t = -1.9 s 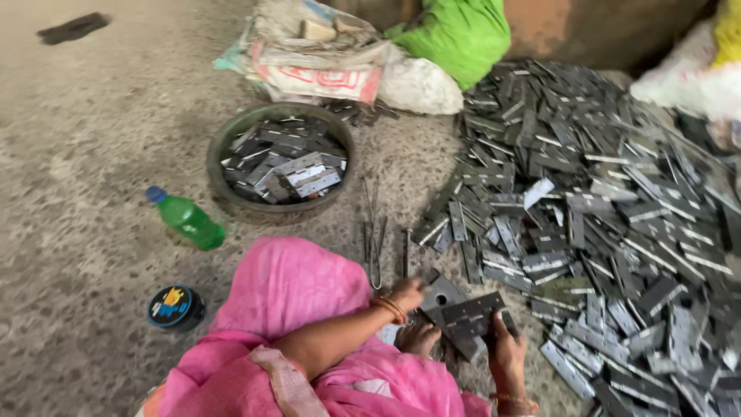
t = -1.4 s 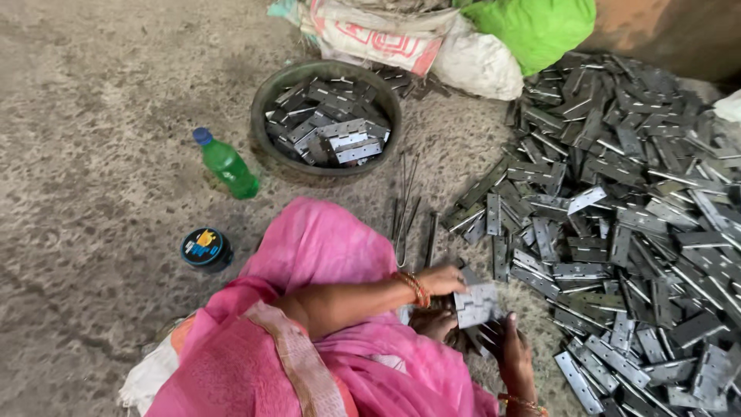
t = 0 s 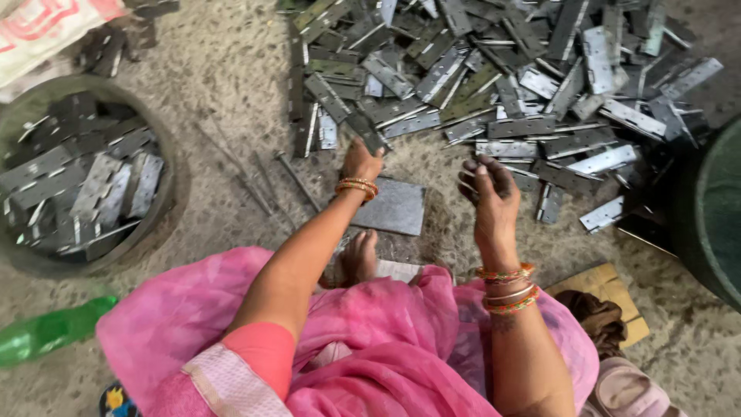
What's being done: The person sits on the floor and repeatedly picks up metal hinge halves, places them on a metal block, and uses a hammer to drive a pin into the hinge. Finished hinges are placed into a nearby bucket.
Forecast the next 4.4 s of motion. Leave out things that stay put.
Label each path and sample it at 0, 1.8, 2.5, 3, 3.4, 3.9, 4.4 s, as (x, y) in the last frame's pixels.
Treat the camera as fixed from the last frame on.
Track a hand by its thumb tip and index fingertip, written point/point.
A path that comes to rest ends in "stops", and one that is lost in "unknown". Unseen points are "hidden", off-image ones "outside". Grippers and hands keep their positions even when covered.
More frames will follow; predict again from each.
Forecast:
steel butt hinge: (366, 131) (344, 173) (292, 105) (382, 180) (401, 183) (409, 187) (411, 189)
left hand: (385, 144)/(359, 134) (359, 203)/(349, 189) (343, 145)/(319, 135) (388, 204)/(379, 193) (407, 210)/(400, 202) (390, 199)/(389, 199) (389, 203)/(397, 200)
right hand: (483, 170)/(479, 159) (432, 170)/(435, 160) (422, 181)/(426, 169) (412, 188)/(426, 176) (410, 188)/(421, 184) (414, 199)/(415, 188) (416, 203)/(414, 195)

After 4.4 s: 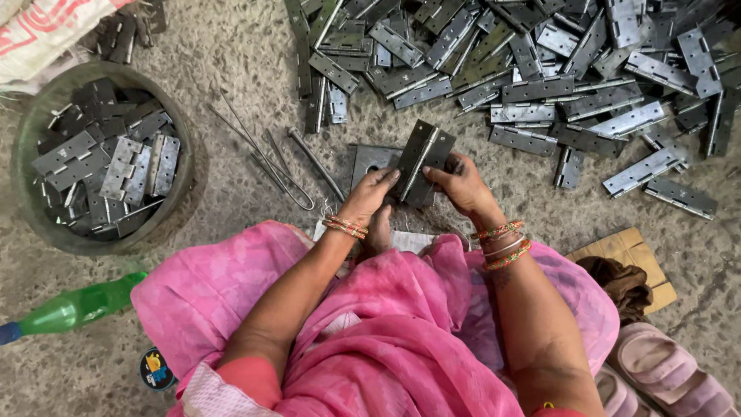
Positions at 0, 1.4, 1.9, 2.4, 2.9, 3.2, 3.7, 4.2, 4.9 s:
steel butt hinge: (421, 162) (385, 159) (109, 93) stops
steel butt hinge: hidden hidden hidden hidden (379, 73) (380, 74) (382, 130) (369, 154) (432, 163)
left hand: (398, 174)/(406, 171) (370, 144)/(366, 141) (155, 137)/(153, 133) (345, 138)/(348, 137) (399, 78)/(397, 68) (396, 86)/(395, 70) (391, 121)/(390, 125) (371, 159)/(366, 147) (432, 184)/(419, 166)
right hand: (424, 171)/(423, 164) (462, 158)/(448, 138) (457, 155)/(445, 138) (466, 155)/(455, 139) (460, 160)/(450, 144) (455, 162)/(446, 148) (454, 164)/(443, 151) (441, 172)/(431, 160) (430, 157)/(435, 156)

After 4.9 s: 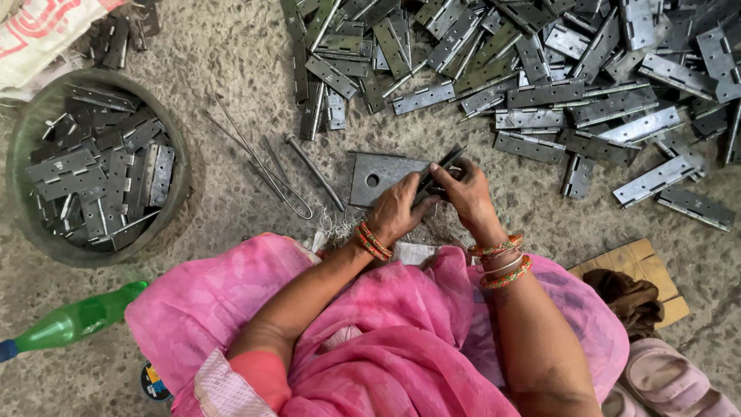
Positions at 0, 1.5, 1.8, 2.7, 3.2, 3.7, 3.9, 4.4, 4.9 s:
long steel bolt used as a hammer: (315, 173) (315, 173) (315, 173) (300, 158) (285, 173) (302, 83) (222, 107) (394, 175) (402, 168)
steel butt hinge: (435, 174) (406, 174) (407, 196) (417, 175) (410, 178) (414, 176) (415, 181) (415, 185) (425, 187)
left hand: (434, 196)/(421, 177) (379, 163)/(369, 128) (402, 177)/(398, 141) (335, 176)/(313, 170) (307, 174)/(313, 179) (321, 145)/(324, 130) (273, 172)/(248, 127) (381, 197)/(378, 177) (374, 211)/(362, 182)
right hand: (433, 167)/(438, 165) (442, 152)/(428, 165) (415, 194)/(418, 182) (426, 175)/(429, 166) (417, 179)/(418, 173) (417, 174)/(419, 171) (417, 180)/(416, 172) stops

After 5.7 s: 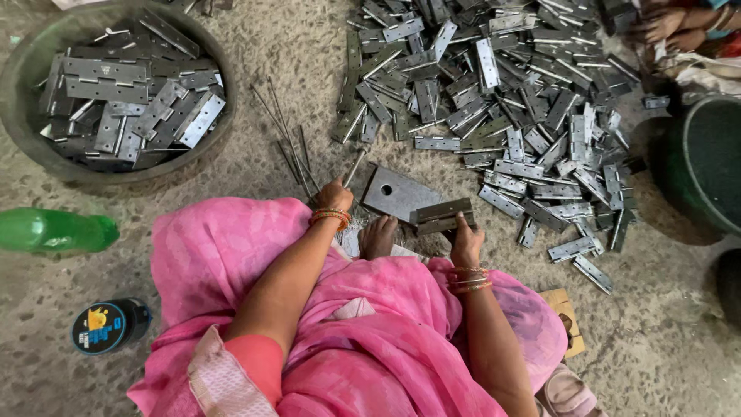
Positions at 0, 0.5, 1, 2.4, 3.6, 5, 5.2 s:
long steel bolt used as a hammer: (352, 171) (356, 186) stops
steel butt hinge: (445, 217) (434, 219) (372, 176) hidden hidden hidden hidden
left hand: (349, 185)/(344, 179) (419, 200)/(409, 203) (370, 172)/(367, 166) (404, 246)/(407, 236) (446, 253)/(450, 247) (394, 260)/(396, 249) (398, 263)/(399, 256)
right hand: (460, 206)/(456, 206) (459, 211)/(446, 208) (450, 209)/(426, 213) (552, 367)/(551, 363) (526, 363)/(520, 358) (531, 317)/(532, 322) (555, 347)/(557, 352)

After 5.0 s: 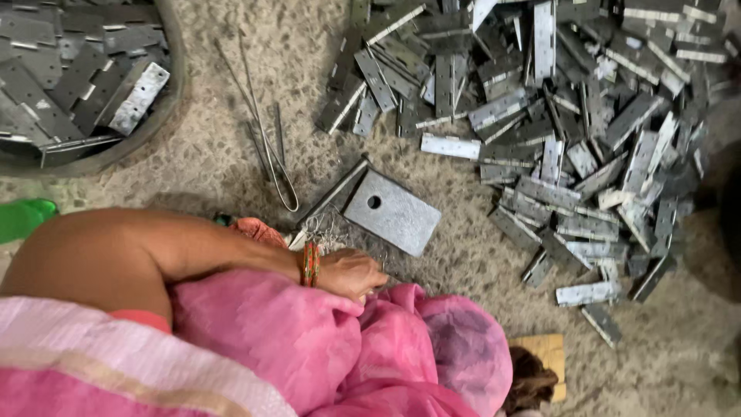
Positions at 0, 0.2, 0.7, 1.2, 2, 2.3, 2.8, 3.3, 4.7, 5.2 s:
steel butt hinge: (340, 107) (340, 107) (340, 107) (340, 107) (343, 102) (342, 102) (381, 86) (389, 205) (413, 237) (424, 233)
left hand: (362, 301)/(368, 285) (369, 298)/(373, 287) (399, 300)/(407, 292) (372, 264)/(378, 256) (333, 98)/(331, 91) (334, 136)/(326, 123) (378, 128)/(377, 112) (373, 223)/(373, 210) (395, 228)/(389, 226) (317, 201)/(321, 187)
right hand: (516, 365)/(517, 366) (534, 404)/(535, 404) outside (568, 396)/(568, 394) (473, 272)/(469, 263) (462, 258)/(458, 249) (431, 255)/(427, 245) (406, 250)/(402, 240) (419, 253)/(421, 243) (430, 244)/(440, 231)

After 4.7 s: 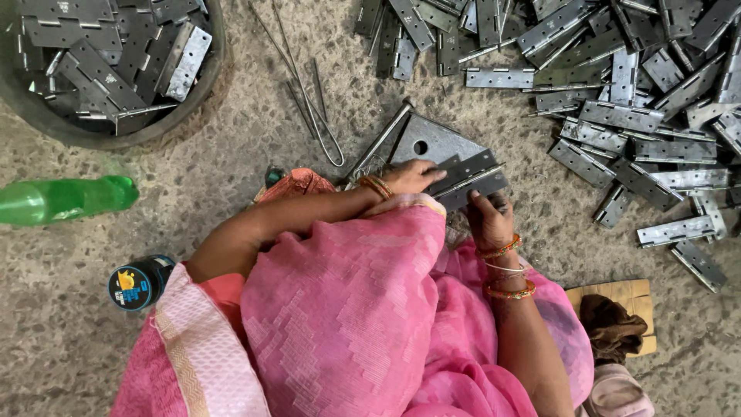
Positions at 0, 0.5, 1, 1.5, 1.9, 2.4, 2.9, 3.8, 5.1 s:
long steel bolt used as a hammer: (380, 139) (380, 139) (423, 102) (461, 149) (555, 172) (577, 138) (529, 137) (464, 164) (397, 109)
steel butt hinge: (467, 181) (479, 176) (480, 176) (467, 178) (491, 190) (484, 184) (473, 179) (469, 176) (475, 156)
left hand: (447, 172)/(440, 172) (364, 155)/(366, 139) (413, 129)/(409, 122) (439, 167)/(438, 157) (477, 181)/(497, 150) (478, 179)/(494, 145) (463, 172)/(476, 142) (439, 177)/(449, 159) (396, 127)/(391, 118)
right hand: (476, 194)/(477, 184) (487, 184)/(497, 169) (485, 186)/(492, 167) (483, 187)/(488, 172) (485, 188)/(487, 176) (482, 184)/(486, 173) (479, 184)/(483, 170) (475, 186)/(479, 172) (499, 160)/(499, 159)

